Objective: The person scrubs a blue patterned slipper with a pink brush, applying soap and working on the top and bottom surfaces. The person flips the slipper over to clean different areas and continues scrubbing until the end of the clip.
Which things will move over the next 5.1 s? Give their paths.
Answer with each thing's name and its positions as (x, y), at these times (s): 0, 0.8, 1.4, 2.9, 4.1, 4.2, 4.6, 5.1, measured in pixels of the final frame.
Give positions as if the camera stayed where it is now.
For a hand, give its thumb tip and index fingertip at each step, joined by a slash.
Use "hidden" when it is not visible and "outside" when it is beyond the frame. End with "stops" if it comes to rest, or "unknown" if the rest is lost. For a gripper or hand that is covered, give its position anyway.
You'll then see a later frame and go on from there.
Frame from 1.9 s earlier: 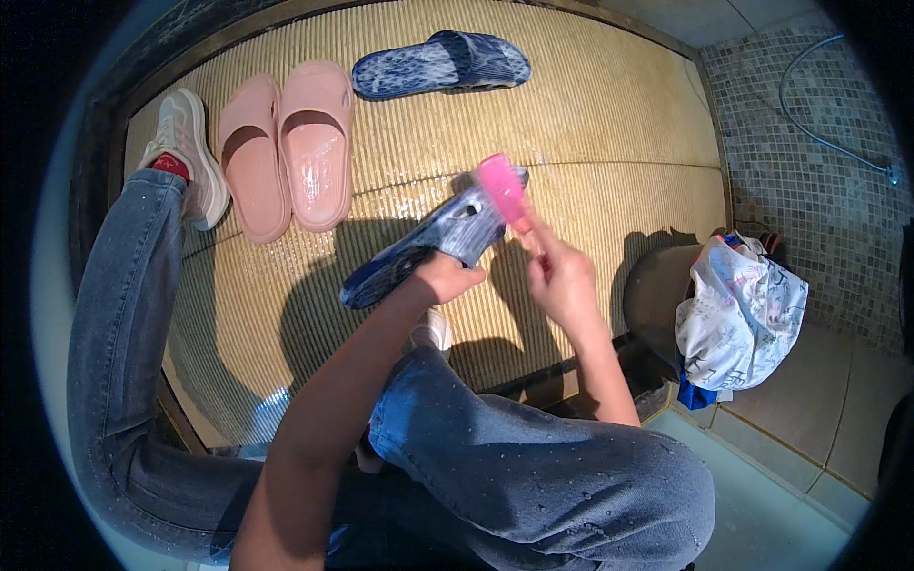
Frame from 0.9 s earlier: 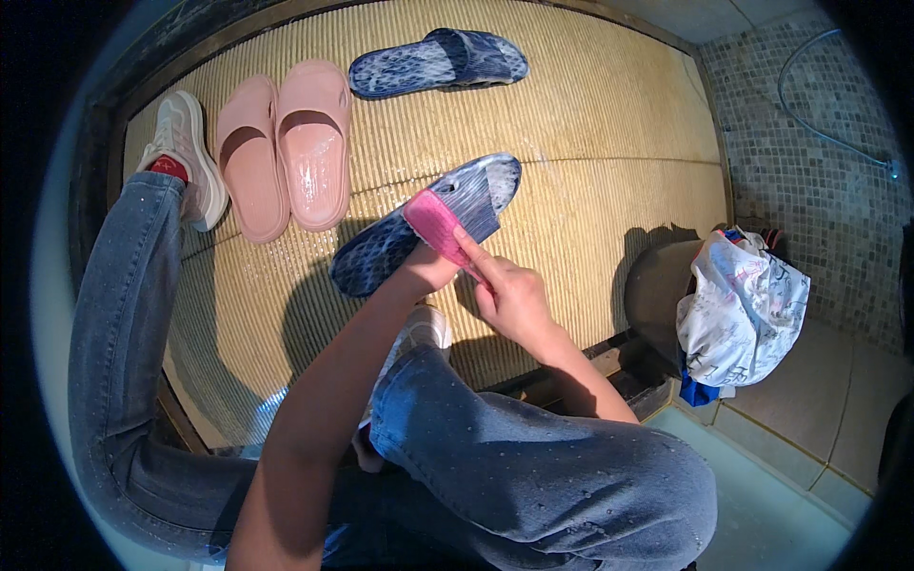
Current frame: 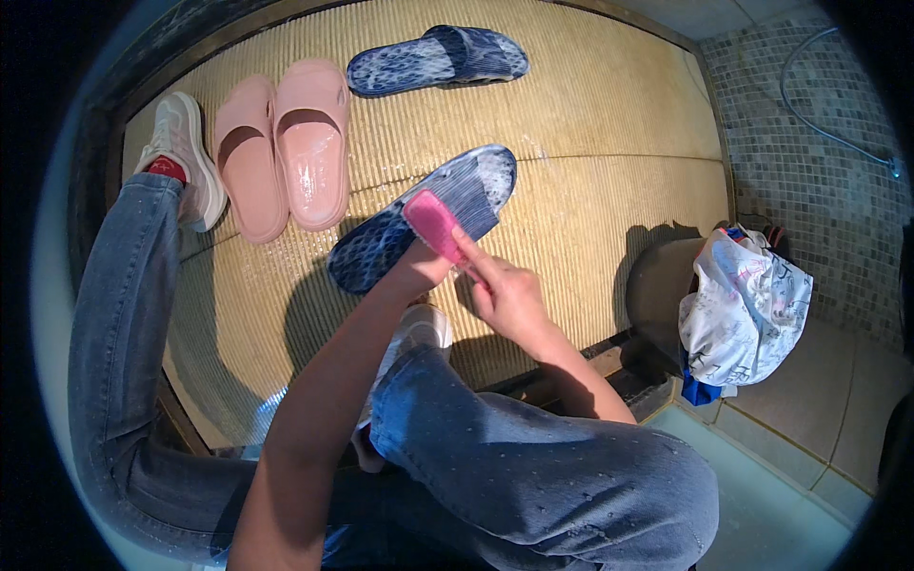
pink scrub brush: (443, 234) (447, 235) (490, 205) (489, 211) (490, 206) (498, 206) (497, 201) (487, 214)
left hand: (467, 241)/(465, 227) (468, 245)/(466, 226) (469, 249)/(464, 226) (415, 187)/(452, 183) (417, 202)/(433, 210) (417, 198)/(434, 207) (416, 190)/(439, 194) (426, 194)/(446, 196)
right hand: (476, 279)/(458, 230) (476, 283)/(461, 231) (506, 259)/(504, 206) (504, 262)/(501, 211) (509, 259)/(509, 207) (507, 265)/(508, 210) (510, 252)/(513, 202) (500, 264)/(504, 215)

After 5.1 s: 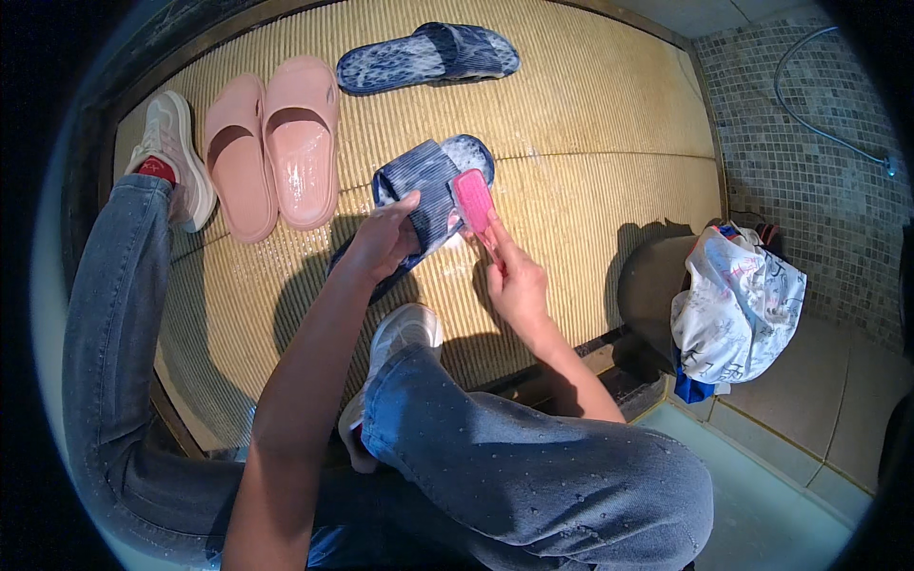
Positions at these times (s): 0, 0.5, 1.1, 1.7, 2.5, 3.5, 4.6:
pink scrub brush: (477, 211) (471, 228) (448, 244) (491, 209) (468, 215) (476, 212) (481, 201)
left hand: (415, 191)/(436, 193) (422, 188)/(439, 206) (420, 184)/(438, 209) (421, 185)/(435, 209) (419, 185)/(434, 208) (422, 183)/(441, 202) (405, 175)/(438, 199)
right hand: (491, 261)/(495, 212) (488, 277)/(487, 227) (480, 283)/(468, 238) (505, 258)/(504, 210) (492, 259)/(485, 211) (493, 258)/(489, 210) (499, 249)/(495, 201)

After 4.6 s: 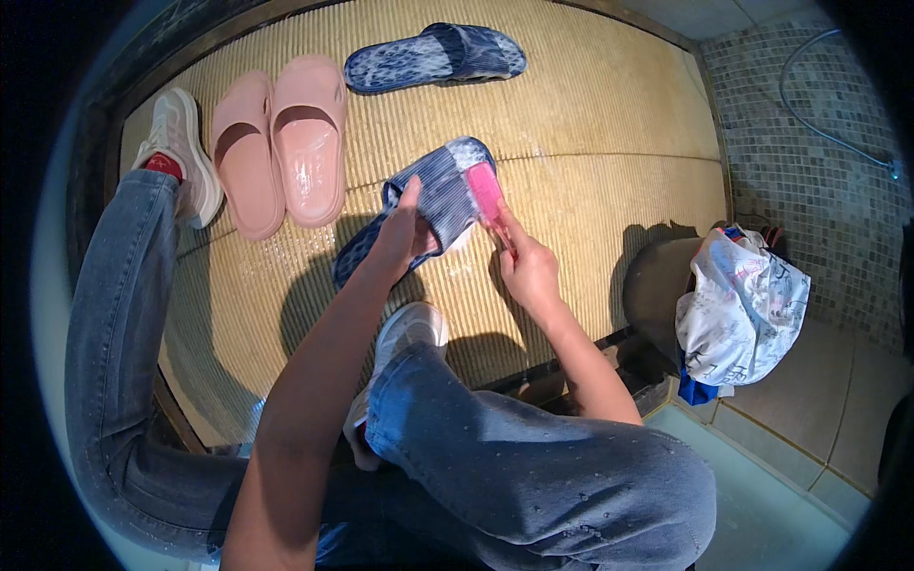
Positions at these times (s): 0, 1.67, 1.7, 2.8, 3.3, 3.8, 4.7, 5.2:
blue patterned slipper: (420, 208) (420, 207) (422, 207) (423, 208) (430, 213) (480, 187) (495, 185) (502, 185)
pink scrub brush: (488, 201) (466, 200) (458, 210) (474, 220) (514, 210) (509, 192) (455, 229) (462, 224)
left hand: (413, 174)/(446, 199) (403, 170)/(454, 197) (402, 169)/(455, 195) (399, 175)/(455, 193) (404, 275)/(372, 222) (421, 265)/(396, 192) (449, 240)/(419, 187) (460, 253)/(435, 190)
right hand: (505, 249)/(502, 201) (487, 253)/(480, 204) (483, 258)/(474, 208) (493, 264)/(488, 217) (523, 263)/(526, 212) (528, 246)/(523, 196) (479, 279)/(468, 233) (486, 276)/(477, 226)

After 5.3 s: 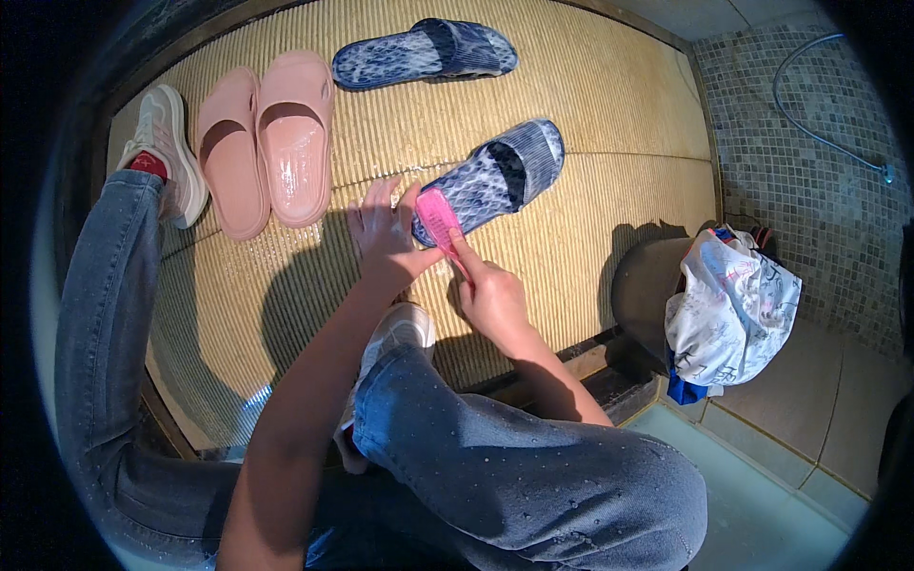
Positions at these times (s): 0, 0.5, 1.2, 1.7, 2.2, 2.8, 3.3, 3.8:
blue patterned slipper: (487, 184) (487, 183) (487, 180) (493, 181) (496, 180) (493, 185) (463, 223) (450, 224)
pink scrub brush: (443, 227) (468, 209) (440, 224) (470, 209) (507, 199) (439, 228) (567, 194) (537, 236)
left hand: (444, 247)/(419, 185) (442, 248)/(418, 188) (444, 247)/(418, 190) (445, 248)/(419, 191) (443, 251)/(418, 187) (452, 244)/(418, 186) (397, 255)/(388, 183) (408, 266)/(407, 197)
right hand: (464, 278)/(454, 231) (493, 257)/(484, 212) (465, 268)/(455, 222) (492, 256)/(487, 209) (513, 247)/(518, 203) (466, 280)/(457, 229) (553, 253)/(572, 204) (563, 291)/(552, 248)

